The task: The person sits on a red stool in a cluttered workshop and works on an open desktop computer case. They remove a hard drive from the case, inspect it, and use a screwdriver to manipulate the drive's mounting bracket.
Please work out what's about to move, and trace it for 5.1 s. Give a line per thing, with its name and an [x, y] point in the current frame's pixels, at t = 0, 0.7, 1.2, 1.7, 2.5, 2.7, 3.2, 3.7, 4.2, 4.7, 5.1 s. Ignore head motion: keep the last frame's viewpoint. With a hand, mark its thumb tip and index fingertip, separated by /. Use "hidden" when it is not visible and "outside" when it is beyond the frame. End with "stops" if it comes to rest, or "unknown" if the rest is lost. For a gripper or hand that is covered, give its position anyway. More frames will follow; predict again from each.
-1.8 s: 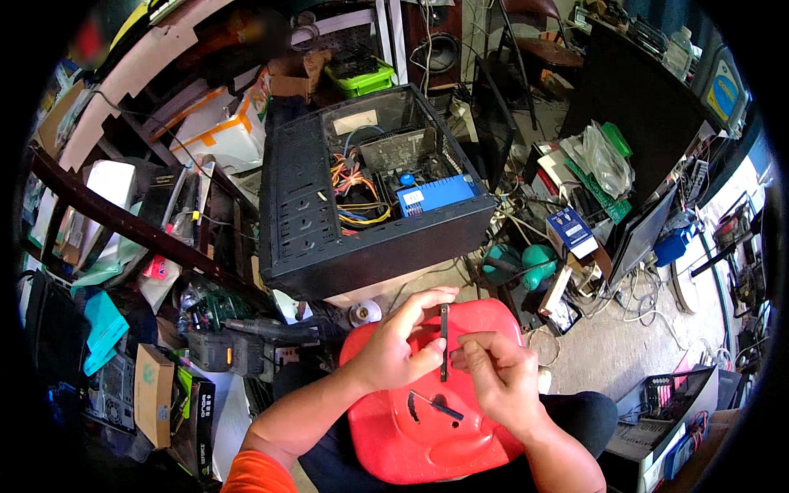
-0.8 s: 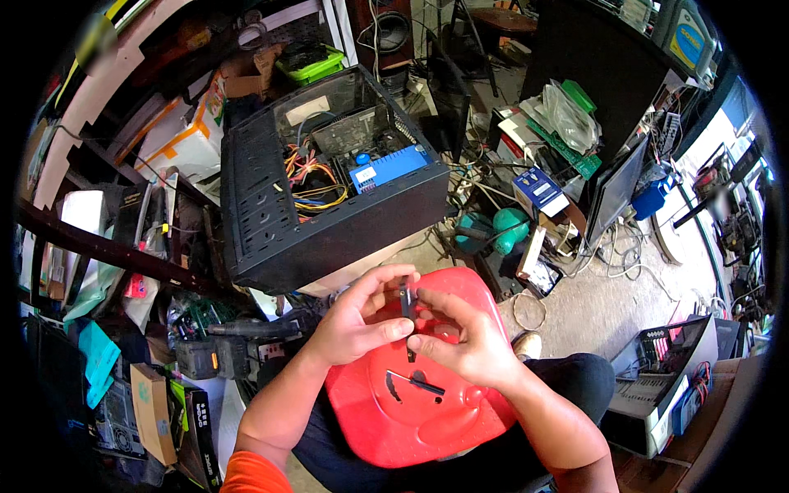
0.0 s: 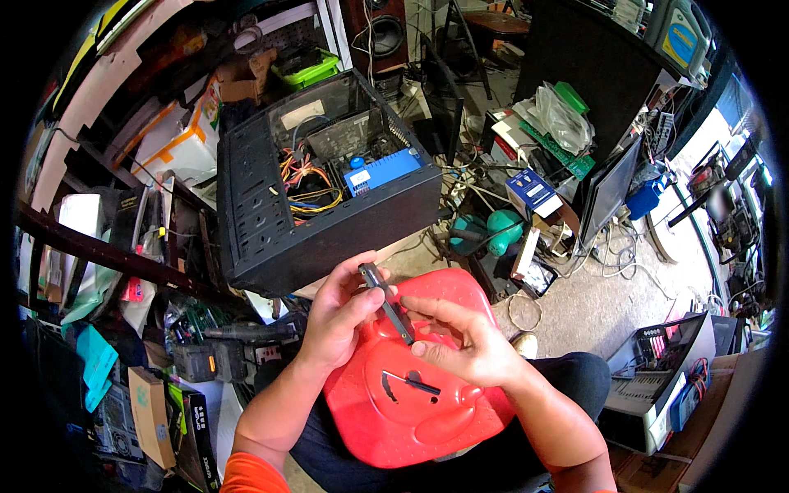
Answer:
slim black 2.5-inch drive: [387, 303] [387, 302] [411, 302] [424, 264] [412, 280] [415, 278] [408, 268] [425, 299] [435, 325] [419, 330] [421, 328]
left hand: [374, 293]/[373, 257] [376, 290]/[371, 258] [406, 295]/[404, 259] [418, 262]/[419, 225] [407, 279]/[412, 238] [409, 280]/[415, 239] [403, 276]/[400, 233] [412, 308]/[402, 292] [424, 322]/[422, 306] [410, 330]/[421, 292] [415, 328]/[423, 293]
right hand: [414, 354]/[406, 301] [416, 353]/[404, 308] [426, 349]/[422, 304] [371, 466]/[365, 460] [338, 481]/[329, 471] [339, 479]/[332, 470] [382, 408]/[370, 395] [447, 315]/[465, 270] [436, 324]/[451, 274] [439, 328]/[440, 282] [448, 325]/[441, 278]

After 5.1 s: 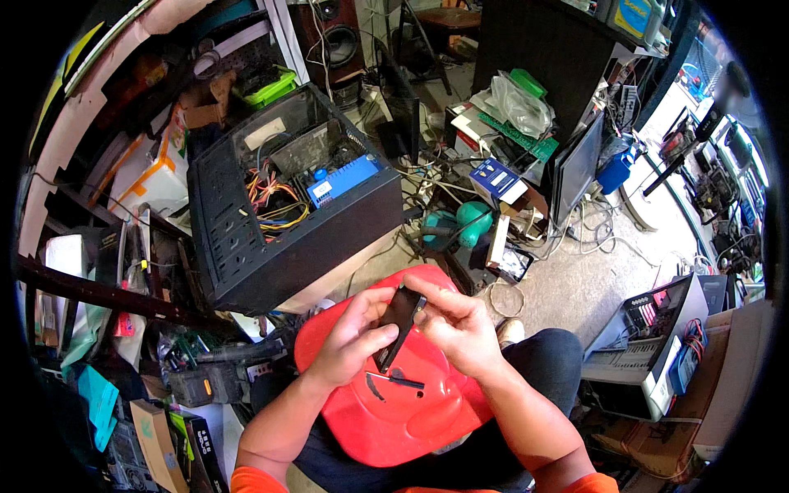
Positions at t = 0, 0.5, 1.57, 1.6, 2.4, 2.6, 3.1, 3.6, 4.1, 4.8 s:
slim black 2.5-inch drive: [397, 327] [396, 324] [398, 325] [398, 325] [397, 323] [398, 322] [393, 331] [378, 320] [369, 320] [376, 328]
left hand: [391, 328]/[395, 293] [393, 330]/[393, 293] [402, 342]/[397, 295] [403, 343]/[397, 295] [412, 347]/[394, 294] [411, 347]/[391, 291] [384, 329]/[387, 287] [388, 332]/[380, 296] [368, 332]/[362, 301] [364, 332]/[364, 301]
right hand: [421, 321]/[409, 276] [417, 321]/[406, 280] [422, 309]/[409, 283] [423, 309]/[410, 283] [421, 326]/[409, 287] [418, 324]/[410, 288] [416, 336]/[413, 328] [409, 339]/[416, 334] [393, 343]/[406, 348] [399, 343]/[397, 337]

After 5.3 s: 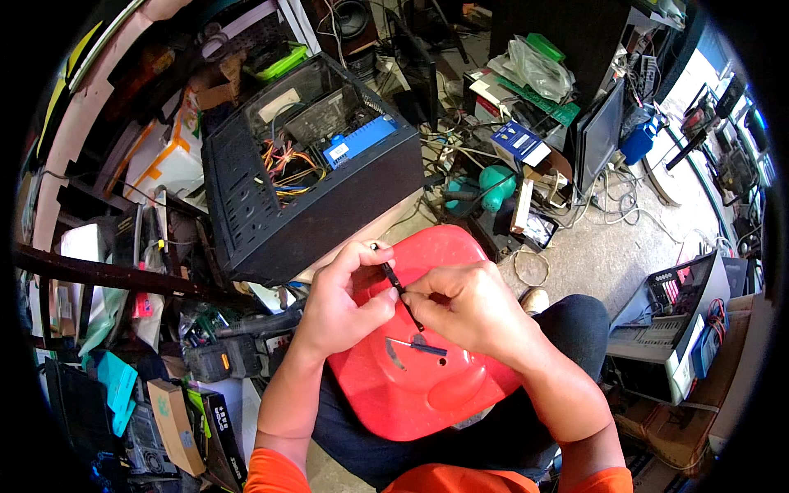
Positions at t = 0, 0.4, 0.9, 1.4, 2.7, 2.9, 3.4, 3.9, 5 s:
slim black 2.5-inch drive: [399, 290] [393, 279] [386, 279] [402, 301] [418, 305] [423, 309] [423, 296] [417, 294] [405, 301]
left hand: [389, 294]/[388, 260] [395, 290]/[385, 257] [386, 285]/[372, 256] [402, 323]/[393, 285] [414, 323]/[413, 302] [403, 321]/[408, 295] [422, 328]/[428, 285] [420, 323]/[420, 285] [405, 325]/[401, 297]
right hand: [419, 302]/[425, 302] [417, 307]/[429, 305] [404, 310]/[416, 309] [422, 328]/[426, 315] [437, 328]/[433, 307] [448, 315]/[438, 295] [445, 312]/[434, 290] [435, 322]/[431, 293] [422, 332]/[422, 303]

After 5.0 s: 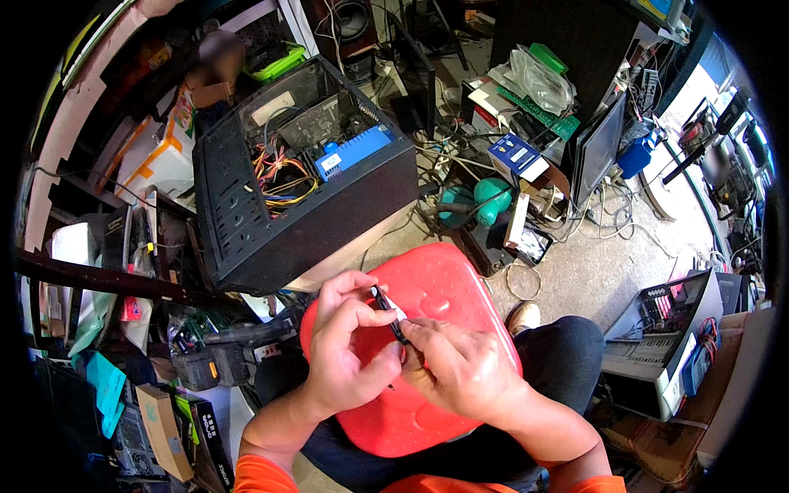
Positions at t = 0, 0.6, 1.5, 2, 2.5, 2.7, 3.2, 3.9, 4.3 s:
slim black 2.5-inch drive: [394, 323] [396, 316] [389, 297] [393, 310] [400, 306] [406, 298] [411, 301] [434, 309] [437, 312]
left hand: [394, 347]/[391, 319] [399, 338]/[394, 315] [390, 309]/[385, 296] [369, 302]/[365, 293] [360, 303]/[358, 295] [358, 307]/[358, 296] [365, 322]/[368, 306] [404, 353]/[399, 339] [415, 360]/[426, 308]
right hand: [411, 354]/[413, 326] [410, 345]/[413, 317] [412, 325]/[409, 307] [417, 350]/[398, 361] [407, 327]/[438, 297] [388, 320]/[437, 281] [383, 326]/[445, 270] [425, 344]/[456, 259] [429, 350]/[454, 263]

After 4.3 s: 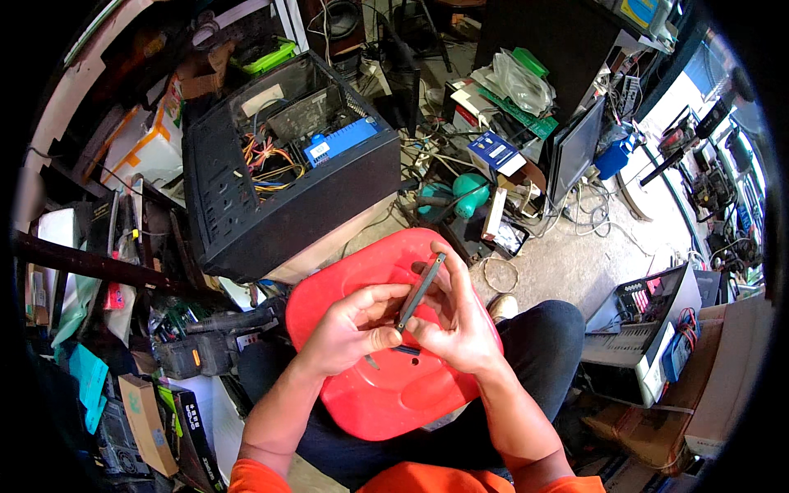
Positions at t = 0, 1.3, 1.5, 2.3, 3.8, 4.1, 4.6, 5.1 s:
slim black 2.5-inch drive: [420, 291] [420, 294] [414, 295] [405, 297] [399, 299] [401, 298] stops
left hand: [401, 335]/[409, 288] [392, 335]/[407, 293] [385, 339]/[406, 292] [385, 340]/[401, 259] [387, 340]/[400, 250] [389, 337]/[401, 247] [396, 331]/[404, 246] [390, 329]/[406, 252]
right hand: [413, 328]/[436, 245] [423, 310]/[429, 246] [417, 312]/[425, 248] [404, 331]/[416, 252] [404, 336]/[416, 248] [407, 334]/[416, 249] [412, 326]/[416, 246] [407, 317]/[413, 249]

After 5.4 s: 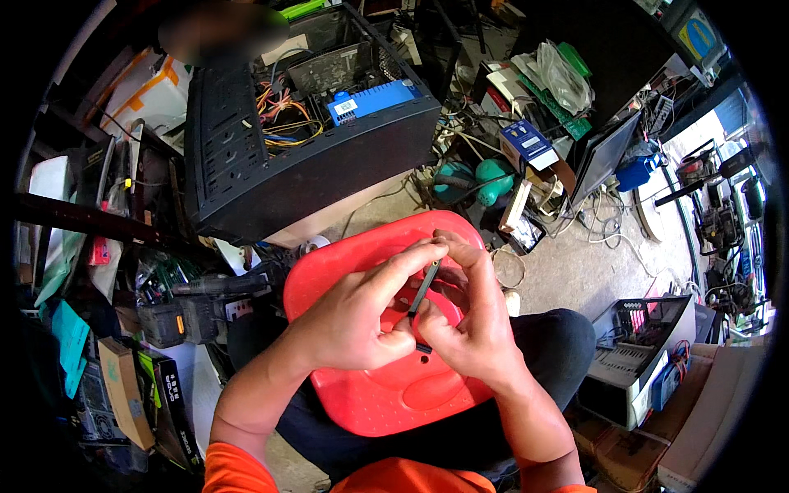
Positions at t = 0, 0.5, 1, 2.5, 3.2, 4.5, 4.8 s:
slim black 2.5-inch drive: [425, 286] [426, 291] [425, 298] [423, 297] [421, 292] [401, 317] [411, 316]
left hand: [400, 325]/[439, 245] [399, 329]/[439, 258] [401, 331]/[439, 268] [430, 338]/[438, 291] [432, 333]/[437, 302] [402, 356]/[409, 298] [409, 357]/[419, 294]
right hand: [423, 308]/[444, 244] [430, 306]/[444, 257] [437, 304]/[443, 272] [435, 320]/[443, 294] [431, 330]/[442, 311] [416, 363]/[420, 337] [425, 360]/[424, 335]

